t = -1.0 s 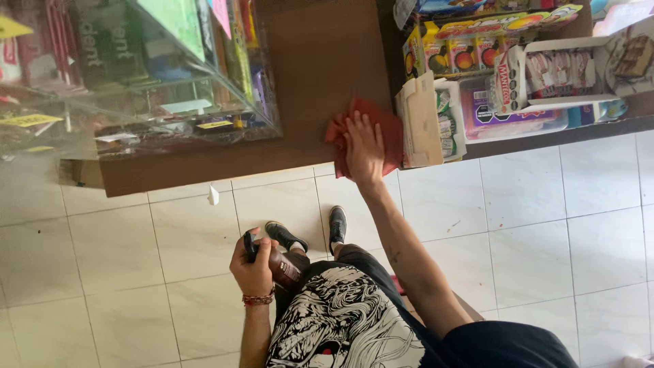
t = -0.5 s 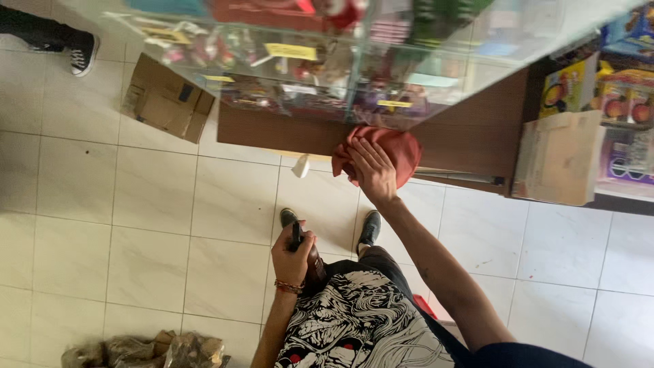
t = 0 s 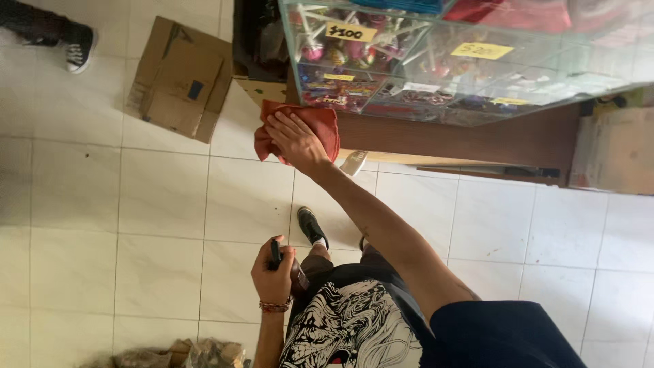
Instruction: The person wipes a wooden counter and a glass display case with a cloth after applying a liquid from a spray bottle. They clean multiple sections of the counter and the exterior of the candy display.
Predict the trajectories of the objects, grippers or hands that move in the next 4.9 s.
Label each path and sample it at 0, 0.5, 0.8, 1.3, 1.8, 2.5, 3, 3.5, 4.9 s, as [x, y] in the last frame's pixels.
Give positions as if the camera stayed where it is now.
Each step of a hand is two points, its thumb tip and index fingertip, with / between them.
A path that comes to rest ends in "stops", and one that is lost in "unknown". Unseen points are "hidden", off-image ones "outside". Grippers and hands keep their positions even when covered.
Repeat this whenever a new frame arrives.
red cleaning cloth: [298, 132] [456, 152] [462, 158] [314, 131] [403, 141] [534, 141] [503, 71] [523, 138] [372, 156]
brown spray bottle: [289, 270] [307, 262] [290, 271] [267, 282] [305, 264] [366, 253] [378, 271] [385, 251] [195, 258]
left hand: [289, 247]/[285, 238] [308, 240]/[305, 232] [290, 247]/[288, 239] [263, 257]/[259, 249] [301, 238]/[299, 229] [364, 227]/[361, 219] [368, 244]/[362, 238] [375, 224]/[371, 218] [176, 229]/[174, 223]
right hand: [275, 139]/[266, 123] [437, 145]/[434, 134] [444, 144]/[447, 132] [285, 138]/[284, 118] [377, 148]/[374, 138] [523, 129]/[524, 112] [487, 55]/[492, 38] [506, 123]/[509, 105] [368, 148]/[373, 127]

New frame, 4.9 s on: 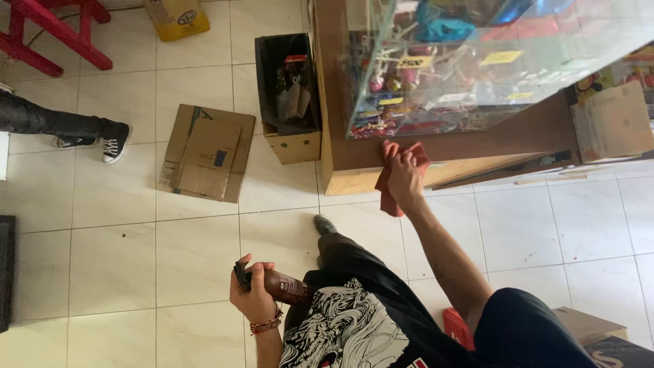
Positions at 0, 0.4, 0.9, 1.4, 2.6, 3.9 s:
red cleaning cloth: [403, 174] [344, 165] [330, 101] [330, 33] [335, 18] [357, 243]
brown spray bottle: [276, 286] [213, 237] [177, 167] [167, 124] [180, 106] [272, 203]
left hand: [256, 262]/[252, 257] [195, 215]/[191, 211] [164, 143]/[162, 139] [165, 102]/[168, 102] [189, 85]/[193, 86] [295, 184]/[300, 181]
right hand: [397, 168]/[398, 149] [336, 170]/[321, 147] [328, 98]/[322, 82] [323, 23]/[318, 14] [318, 1]/outside [380, 233]/[375, 222]

